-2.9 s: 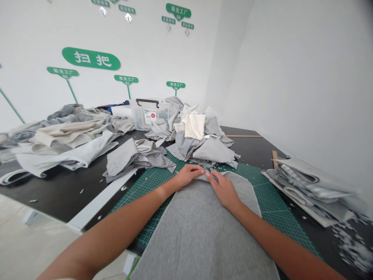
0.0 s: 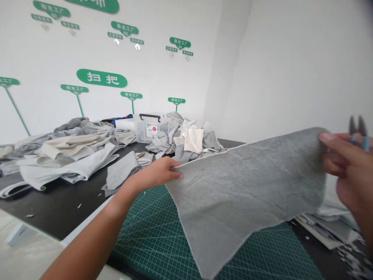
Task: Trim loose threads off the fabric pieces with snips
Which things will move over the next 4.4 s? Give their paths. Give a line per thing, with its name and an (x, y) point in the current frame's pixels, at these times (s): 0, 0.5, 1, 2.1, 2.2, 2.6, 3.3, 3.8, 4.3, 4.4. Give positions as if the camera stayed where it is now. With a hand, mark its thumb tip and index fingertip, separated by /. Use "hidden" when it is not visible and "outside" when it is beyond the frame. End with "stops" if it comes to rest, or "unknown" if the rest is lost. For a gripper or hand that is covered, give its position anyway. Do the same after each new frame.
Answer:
blue-handled thread snips: hidden hidden (274, 196) (207, 187) (206, 189) (205, 191) stops
gray fabric piece with white edging: (248, 194) (267, 200) (217, 232) (218, 243) stops
left hand: (182, 179)/(182, 179) (166, 142)/(170, 139) (192, 176)/(191, 179) (195, 185)/(196, 187) (195, 185)/(197, 189) (195, 184)/(196, 187) (194, 182)/(196, 185) (194, 183)/(196, 185) (195, 186)/(197, 190) (195, 186)/(197, 190)

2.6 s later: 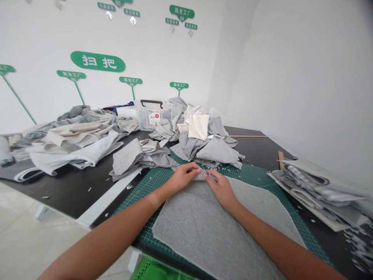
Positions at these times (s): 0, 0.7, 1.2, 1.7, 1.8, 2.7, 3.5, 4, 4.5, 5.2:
blue-handled thread snips: (212, 177) (212, 176) (212, 176) (210, 177) (210, 177) (210, 178) (211, 177) (215, 173) (288, 127) (335, 109)
gray fabric piece with white edging: (224, 226) (223, 225) (223, 225) (223, 225) (223, 225) (223, 224) (223, 224) (222, 219) (250, 194) (248, 184)
left hand: (201, 170)/(202, 173) (200, 168)/(202, 171) (201, 169)/(202, 171) (201, 172)/(204, 176) (201, 172)/(203, 175) (201, 173)/(202, 177) (203, 174)/(202, 179) (201, 172)/(203, 174) (194, 169)/(194, 174) (186, 152)/(195, 147)
right hand: (206, 174)/(206, 178) (207, 173)/(205, 177) (207, 173)/(205, 178) (206, 174)/(204, 180) (205, 174)/(204, 180) (206, 175)/(205, 182) (207, 174)/(207, 181) (208, 170)/(207, 174) (271, 128)/(272, 131) (303, 116)/(311, 127)

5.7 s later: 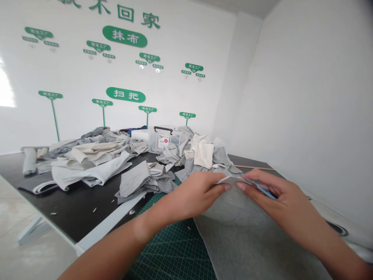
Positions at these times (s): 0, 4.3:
gray fabric piece with white edging: (254, 237) (226, 251)
left hand: (231, 186)/(233, 193) (199, 254)/(206, 246)

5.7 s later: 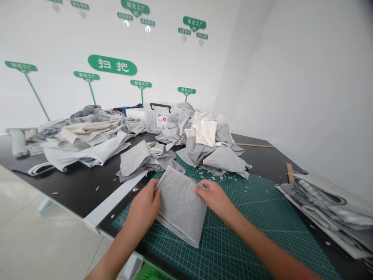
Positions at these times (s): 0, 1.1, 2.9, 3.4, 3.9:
blue-handled thread snips: (202, 186) (212, 191) (206, 192) (206, 193) (216, 182)
gray fabric piece with white edging: (181, 205) (182, 207) (91, 137) stops
gray rectangular fabric piece: (134, 159) (134, 159) (134, 159) (133, 153) (140, 138)
left hand: (160, 190)/(162, 187) (169, 197)/(173, 194) (104, 149)/(102, 150) (141, 158)/(141, 153) (145, 138)/(151, 135)
right hand: (195, 187)/(197, 192) (206, 197)/(218, 201) (203, 195)/(204, 205) (202, 196)/(204, 205) (206, 184)/(216, 193)

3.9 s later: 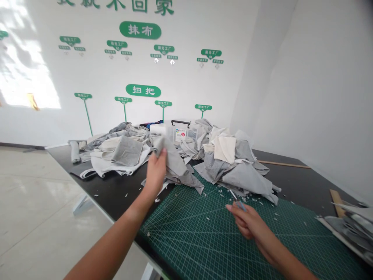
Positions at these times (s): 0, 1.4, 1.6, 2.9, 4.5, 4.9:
blue-handled thread snips: (238, 202) (294, 241) (302, 242) outside (288, 229) (295, 235)
gray rectangular fabric piece: (168, 153) (259, 225) (259, 228) (274, 252) outside outside
left hand: (173, 153)/(176, 151) (252, 205)/(262, 219) (258, 211)/(265, 223) (219, 191)/(219, 196) (274, 221)/(277, 228) (274, 224)/(274, 227)
right hand: (228, 203)/(239, 215) (269, 229)/(275, 238) (273, 230)/(291, 249) (336, 234)/(354, 247) (283, 225)/(289, 239) (283, 228)/(284, 234)

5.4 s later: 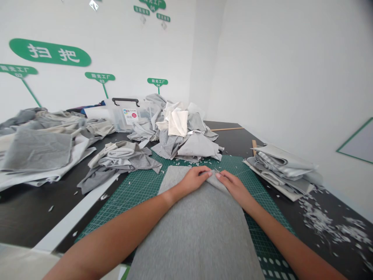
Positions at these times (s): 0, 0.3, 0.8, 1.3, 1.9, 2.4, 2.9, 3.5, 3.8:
right hand: (219, 175)/(219, 181) (218, 176)/(218, 185) (218, 178)/(221, 188) stops

